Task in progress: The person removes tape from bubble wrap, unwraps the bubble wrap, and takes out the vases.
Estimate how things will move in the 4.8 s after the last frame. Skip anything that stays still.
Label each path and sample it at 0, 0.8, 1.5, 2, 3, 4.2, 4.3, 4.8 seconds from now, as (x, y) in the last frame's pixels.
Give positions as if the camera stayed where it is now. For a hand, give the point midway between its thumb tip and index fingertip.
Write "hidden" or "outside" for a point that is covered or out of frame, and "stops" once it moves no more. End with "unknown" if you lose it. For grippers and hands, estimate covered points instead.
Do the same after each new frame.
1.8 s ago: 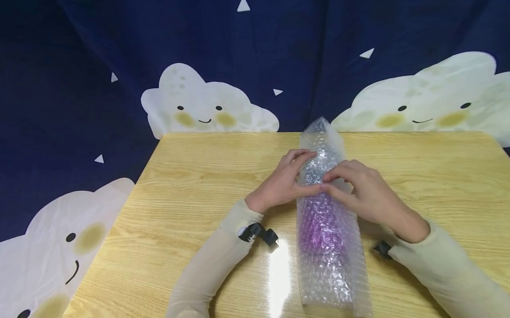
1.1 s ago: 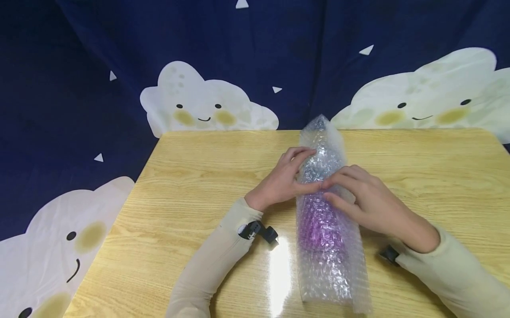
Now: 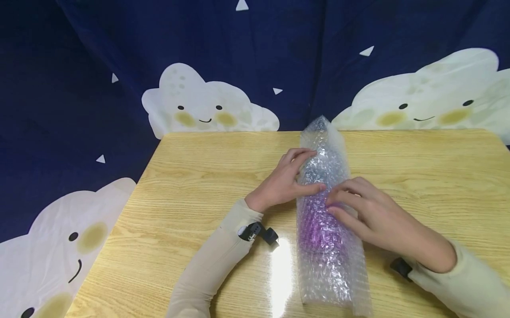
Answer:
right hand: (328, 208) (332, 218) (331, 225) (329, 231) (336, 245) (339, 252) (339, 251) (336, 241)

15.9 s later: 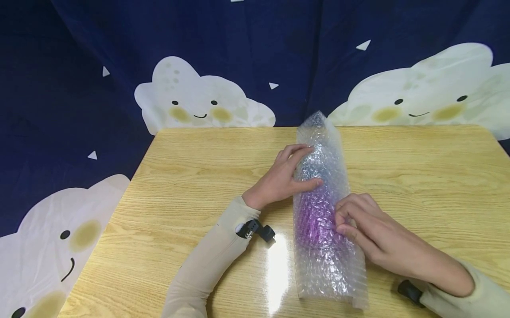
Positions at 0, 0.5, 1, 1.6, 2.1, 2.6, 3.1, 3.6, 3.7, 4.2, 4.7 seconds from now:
right hand: (341, 229) (342, 227) (342, 225) (338, 223) (343, 213) (343, 202) (342, 201) (343, 199) (343, 197) (340, 192) (337, 193)

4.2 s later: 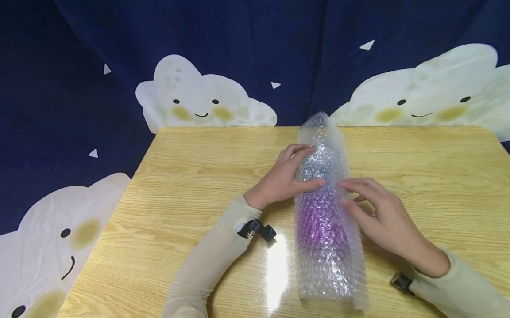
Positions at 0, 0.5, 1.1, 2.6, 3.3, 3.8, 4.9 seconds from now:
clear bubble wrap sheet: (328, 214) (329, 215) (329, 215) (330, 215) (331, 215) (332, 215) (339, 218)
right hand: (342, 192) (340, 194) (339, 194) (344, 194) (347, 195) (349, 196) (354, 196)

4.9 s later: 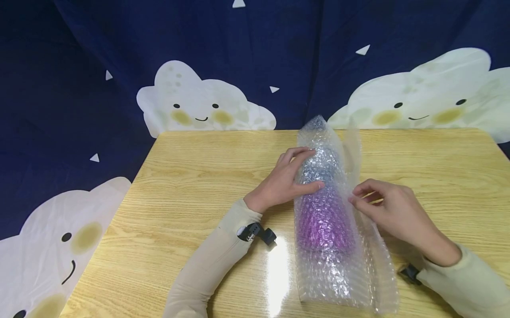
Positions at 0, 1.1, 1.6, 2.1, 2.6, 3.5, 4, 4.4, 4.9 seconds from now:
clear bubble wrap sheet: (338, 219) (341, 218) (340, 218) (345, 218) (349, 220) stops
right hand: (352, 197) (360, 197) (364, 198) (373, 199) (378, 203) (392, 200) (396, 196) (394, 197) (384, 195)

